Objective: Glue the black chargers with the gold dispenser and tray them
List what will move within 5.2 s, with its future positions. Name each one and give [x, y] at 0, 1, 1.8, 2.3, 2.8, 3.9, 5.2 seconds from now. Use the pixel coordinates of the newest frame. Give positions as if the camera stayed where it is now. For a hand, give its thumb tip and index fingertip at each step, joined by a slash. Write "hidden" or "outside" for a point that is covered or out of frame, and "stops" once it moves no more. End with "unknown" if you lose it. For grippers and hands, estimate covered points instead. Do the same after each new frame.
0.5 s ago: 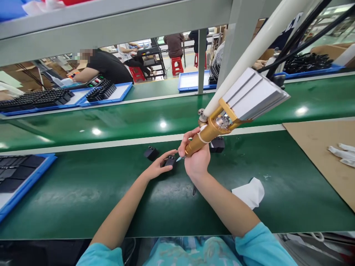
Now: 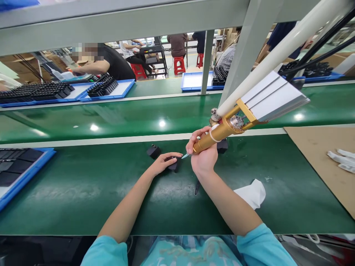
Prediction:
gold glue dispenser: [233, 123] [237, 122] [236, 123] [236, 125] [234, 128] [235, 123] [222, 124]
black charger: [172, 164] [177, 163] [174, 161] [178, 162] [180, 164] [172, 160] [161, 153]
left hand: [177, 162]/[181, 157] [181, 168]/[179, 158] [179, 165]/[174, 158] [183, 166]/[180, 156] [186, 168]/[183, 158] [177, 160]/[179, 154] [167, 151]/[163, 143]
right hand: [208, 132]/[202, 133] [209, 131]/[205, 129] [210, 131]/[203, 133] [208, 133]/[201, 133] [203, 137]/[196, 139] [211, 131]/[203, 130] [209, 132]/[200, 130]

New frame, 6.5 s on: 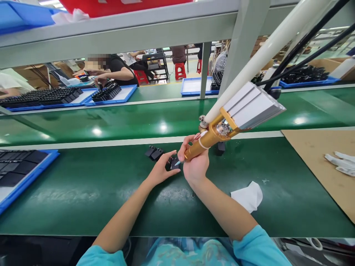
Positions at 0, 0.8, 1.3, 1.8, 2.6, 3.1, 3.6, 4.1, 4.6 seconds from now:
gold glue dispenser: [221, 129] [227, 125] [228, 124] [228, 126] [226, 133] [227, 128] [228, 124] stops
left hand: [178, 170]/[176, 152] [178, 168]/[177, 159] [174, 169]/[173, 158] [175, 170]/[173, 159] [181, 172]/[179, 159] [180, 170]/[177, 158] [170, 160]/[174, 151] [174, 166]/[176, 160] [176, 166]/[179, 160]
right hand: [199, 139]/[193, 140] [205, 133]/[198, 134] [206, 132]/[198, 135] [204, 133]/[197, 134] [197, 139]/[191, 144] [202, 135]/[195, 136] [207, 134]/[199, 132] stops

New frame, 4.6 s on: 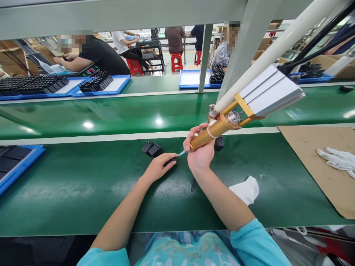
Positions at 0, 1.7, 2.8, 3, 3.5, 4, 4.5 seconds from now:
gold glue dispenser: [231, 119] [215, 125] [236, 118] [238, 118] stops
black charger: [169, 162] [160, 153] stops
black charger: [219, 143] hidden [174, 168] [175, 166] [171, 161] stops
right hand: [209, 129]/[200, 127] [199, 137]/[190, 137] [210, 127]/[202, 127] [210, 127]/[203, 126] [207, 129]/[200, 129] [204, 132]/[199, 134] [205, 133]/[198, 130]

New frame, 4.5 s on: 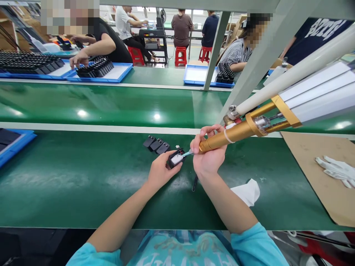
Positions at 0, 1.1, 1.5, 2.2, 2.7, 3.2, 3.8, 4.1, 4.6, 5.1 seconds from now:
gold glue dispenser: [258, 123] [257, 124] [254, 119] [251, 119] [253, 120] [252, 119] [256, 118] [258, 118] [259, 116] [263, 115]
black charger: [156, 146] [156, 146] [156, 146] [156, 146] [156, 146] [158, 144] [157, 147] [159, 148] [145, 158] [143, 160]
black charger: [163, 149] [163, 149] [163, 149] [163, 149] [163, 149] [164, 149] [164, 152] [165, 151] [157, 154] [153, 157]
black charger: [176, 159] [177, 159] [176, 162] [182, 163] [179, 163] [168, 154] [168, 158] [169, 157] [167, 153] [166, 155]
left hand: [179, 163]/[177, 152] [180, 165]/[179, 153] [179, 165]/[180, 152] [184, 165]/[186, 159] [186, 165]/[186, 158] [172, 153]/[161, 137] [174, 161]/[164, 138] [173, 160]/[167, 141] [134, 151]/[154, 139] [131, 151]/[154, 141]
right hand: [218, 132]/[212, 129] [219, 131]/[210, 131] [224, 128]/[215, 127] [224, 128]/[214, 125] [225, 127]/[215, 126] [222, 128]/[216, 126] [224, 127]/[217, 124] [223, 127]/[218, 124] [226, 126]/[221, 123] [227, 126]/[222, 123]

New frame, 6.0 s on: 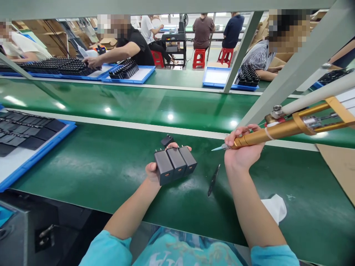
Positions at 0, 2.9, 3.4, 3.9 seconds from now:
gold glue dispenser: [311, 122] hidden hidden [301, 144]
left hand: [155, 163]/[175, 148] [22, 158]/outside unknown

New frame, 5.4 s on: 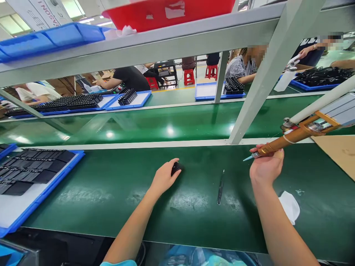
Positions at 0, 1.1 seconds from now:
left hand: [180, 170]/[180, 160] [183, 166]/[186, 164]

